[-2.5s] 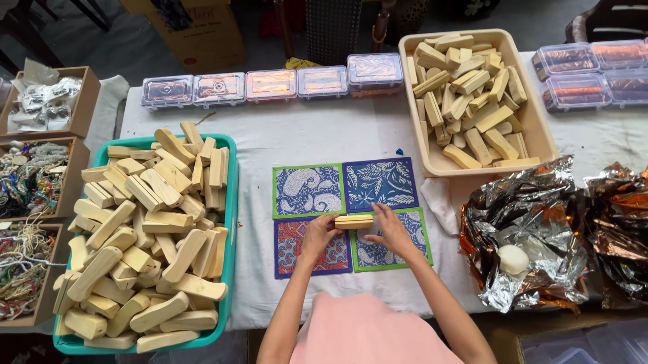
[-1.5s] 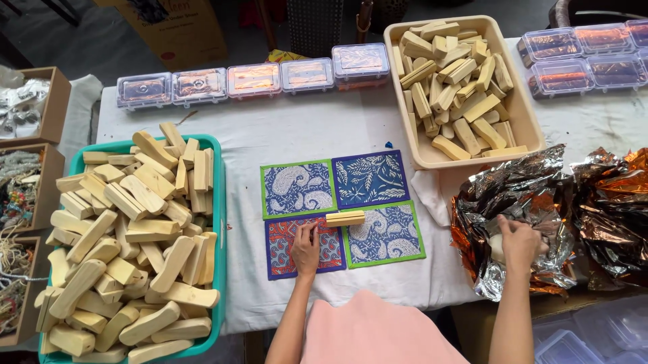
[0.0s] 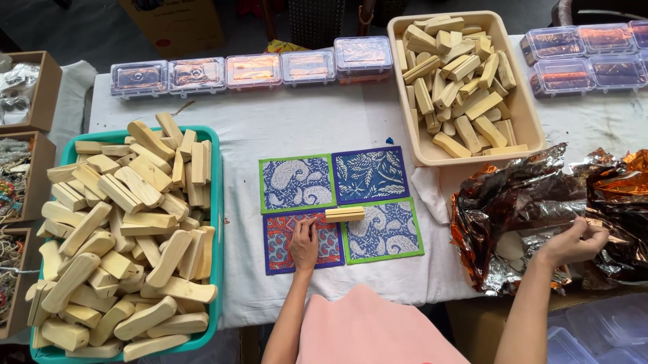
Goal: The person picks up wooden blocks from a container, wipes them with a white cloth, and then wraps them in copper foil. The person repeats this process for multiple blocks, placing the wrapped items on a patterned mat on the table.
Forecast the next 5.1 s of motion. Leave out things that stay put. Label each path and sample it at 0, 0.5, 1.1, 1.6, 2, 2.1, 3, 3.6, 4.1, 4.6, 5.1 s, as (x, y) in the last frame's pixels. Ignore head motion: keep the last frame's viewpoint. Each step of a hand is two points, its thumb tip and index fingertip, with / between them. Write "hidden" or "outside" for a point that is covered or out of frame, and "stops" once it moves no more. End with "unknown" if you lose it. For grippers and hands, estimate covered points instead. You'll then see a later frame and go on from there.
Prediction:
copper and silver foil sheet: (552, 214) (580, 242) (388, 241) (369, 217) (297, 205) (297, 213) (297, 222) (298, 223) (297, 221) (297, 222) (291, 222)
smooth white stone: (509, 246) (509, 246) (509, 246) (509, 246) hidden hidden hidden (509, 237) (554, 258) (502, 230) (505, 239)
crinkled silver foil sheet: hidden hidden (528, 179) (510, 165) (527, 184) (527, 194) (526, 214) stops
left hand: (313, 225)/(313, 219) (313, 225)/(313, 219) (395, 249)/(378, 211) (378, 230)/(381, 222) (308, 209)/(281, 210) (304, 212)/(277, 210) (301, 220)/(275, 218) (300, 220)/(275, 219) (300, 220)/(276, 217) (299, 221)/(275, 219) (292, 223)/(276, 221)
right hand: (585, 222)/(583, 228) (644, 256)/(633, 247) (438, 220)/(434, 220) (458, 199)/(486, 181) (506, 215)/(511, 204) (513, 220)/(520, 217) (527, 237)/(553, 236) (501, 241)/(535, 229) (537, 265)/(574, 263) (492, 236)/(520, 227) (503, 219)/(517, 211)

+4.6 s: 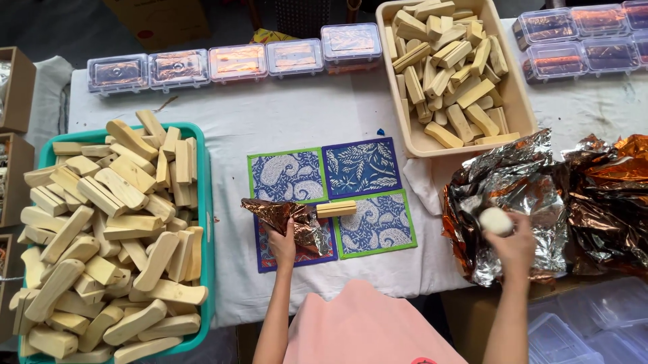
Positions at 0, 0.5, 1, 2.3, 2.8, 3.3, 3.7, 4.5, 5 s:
small stack of wooden blocks: (336, 208) (336, 208) hidden (345, 210) (369, 201) (342, 206) (336, 213) stops
copper and silver foil sheet: (290, 220) (283, 220) (326, 206) (300, 197) (314, 187) (327, 189) stops
smooth white stone: (495, 221) (498, 231) (501, 236) stops
left hand: (291, 219)/(267, 218) (285, 222)/(268, 219) (322, 214)/(309, 201) (307, 231)/(312, 206) (343, 233)/(338, 211) (350, 244)/(347, 226) (318, 233)/(303, 211) (326, 221)/(320, 203) (333, 223)/(325, 214)
right hand: (486, 227)/(513, 217) (496, 211)/(510, 203) (333, 238)/(339, 203) (340, 223)/(345, 190) (368, 214)/(374, 196) (348, 216)/(346, 198) (342, 222)/(339, 205) stops

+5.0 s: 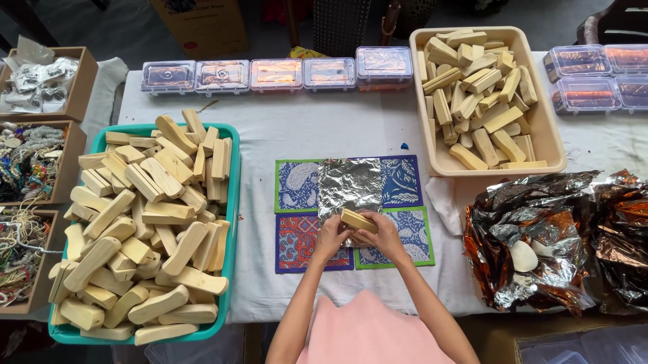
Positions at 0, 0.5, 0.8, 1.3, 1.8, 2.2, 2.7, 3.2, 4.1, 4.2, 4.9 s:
left hand: (350, 229)/(344, 220) (334, 222)/(331, 222) (344, 233)/(345, 214) (344, 240)/(345, 222) (340, 241)/(340, 222) (340, 241)/(339, 221) (340, 235)/(334, 216) (340, 240)/(339, 216) (345, 240)/(341, 220) (340, 238)/(340, 220) (338, 229)/(336, 225)
right hand: (358, 230)/(361, 213) (359, 237)/(358, 218) (363, 241)/(358, 221) (352, 241)/(348, 221) (358, 241)/(354, 221) (362, 240)/(359, 220) (360, 233)/(359, 212) (358, 238)/(352, 214) (361, 239)/(354, 214) (360, 239)/(355, 214) (363, 233)/(361, 219)

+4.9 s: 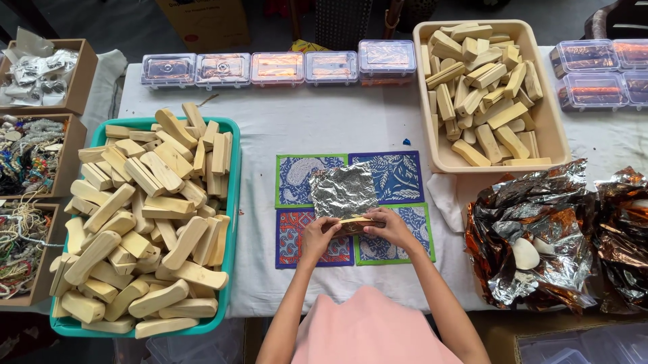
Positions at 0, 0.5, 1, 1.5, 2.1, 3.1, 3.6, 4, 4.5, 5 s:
left hand: (339, 226)/(337, 222) (346, 238)/(349, 222) (347, 232)/(349, 215) (350, 233)/(351, 212) (348, 233)/(346, 213) (346, 228)/(349, 208) (347, 229)/(351, 210) (347, 231)/(349, 209) (350, 235)/(345, 216) (350, 230)/(344, 216)

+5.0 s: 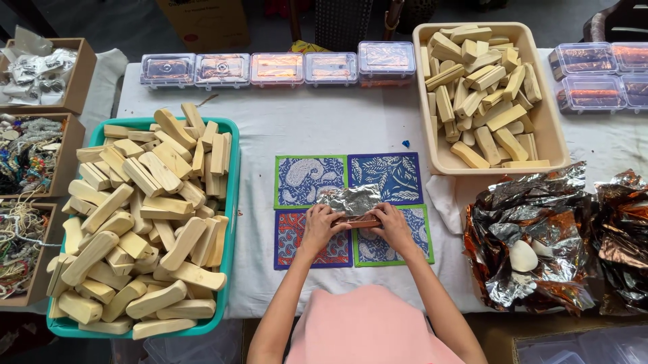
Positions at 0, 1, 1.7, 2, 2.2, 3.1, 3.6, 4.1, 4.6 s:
copper and silver foil sheet: (351, 206) (350, 206) (349, 206) (350, 205) (350, 208) (351, 212) (353, 209) (359, 203) (363, 217)
left hand: (350, 230)/(344, 216) (344, 228)/(339, 213) (336, 220)/(332, 211) (347, 229)/(347, 205) (346, 226)/(345, 204) (346, 219)/(341, 208) (344, 208)/(346, 202) (352, 217)/(345, 208) (360, 223)/(365, 221)
right hand: (370, 230)/(369, 212) (365, 225)/(364, 208) (364, 221)/(364, 206) (365, 222)/(363, 203) (365, 217)/(363, 199) (365, 219)/(366, 206) (363, 208)/(364, 200) (366, 208)/(385, 185) (375, 212)/(369, 212)

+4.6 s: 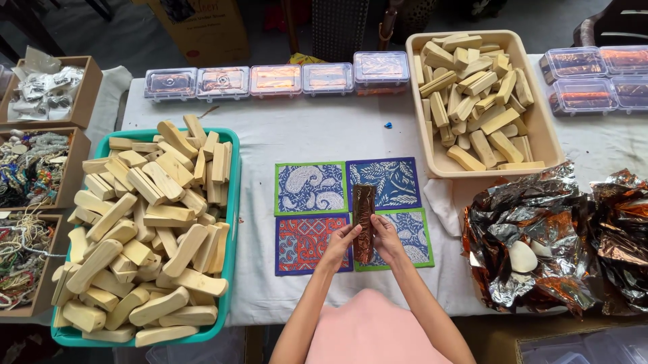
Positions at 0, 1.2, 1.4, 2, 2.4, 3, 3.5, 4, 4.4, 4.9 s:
copper and silver foil sheet: (362, 222) (354, 232) (352, 230) (363, 225) (368, 224) (365, 220) (335, 188) (290, 158) (288, 158) (284, 164)
left hand: (359, 228)/(364, 226) (352, 242)/(352, 235) (348, 247)/(352, 231) (352, 233)/(353, 220) (351, 233)/(354, 217) (350, 229)/(352, 212) (323, 203)/(319, 190) (283, 174)/(273, 163) (283, 175)/(271, 163) (281, 185)/(262, 174)
right hand: (373, 217)/(367, 217) (358, 235)/(358, 228) (358, 234)/(358, 228) (373, 229)/(375, 216) (374, 232)/(375, 215) (373, 228)/(377, 213) (372, 219)/(384, 207) stops

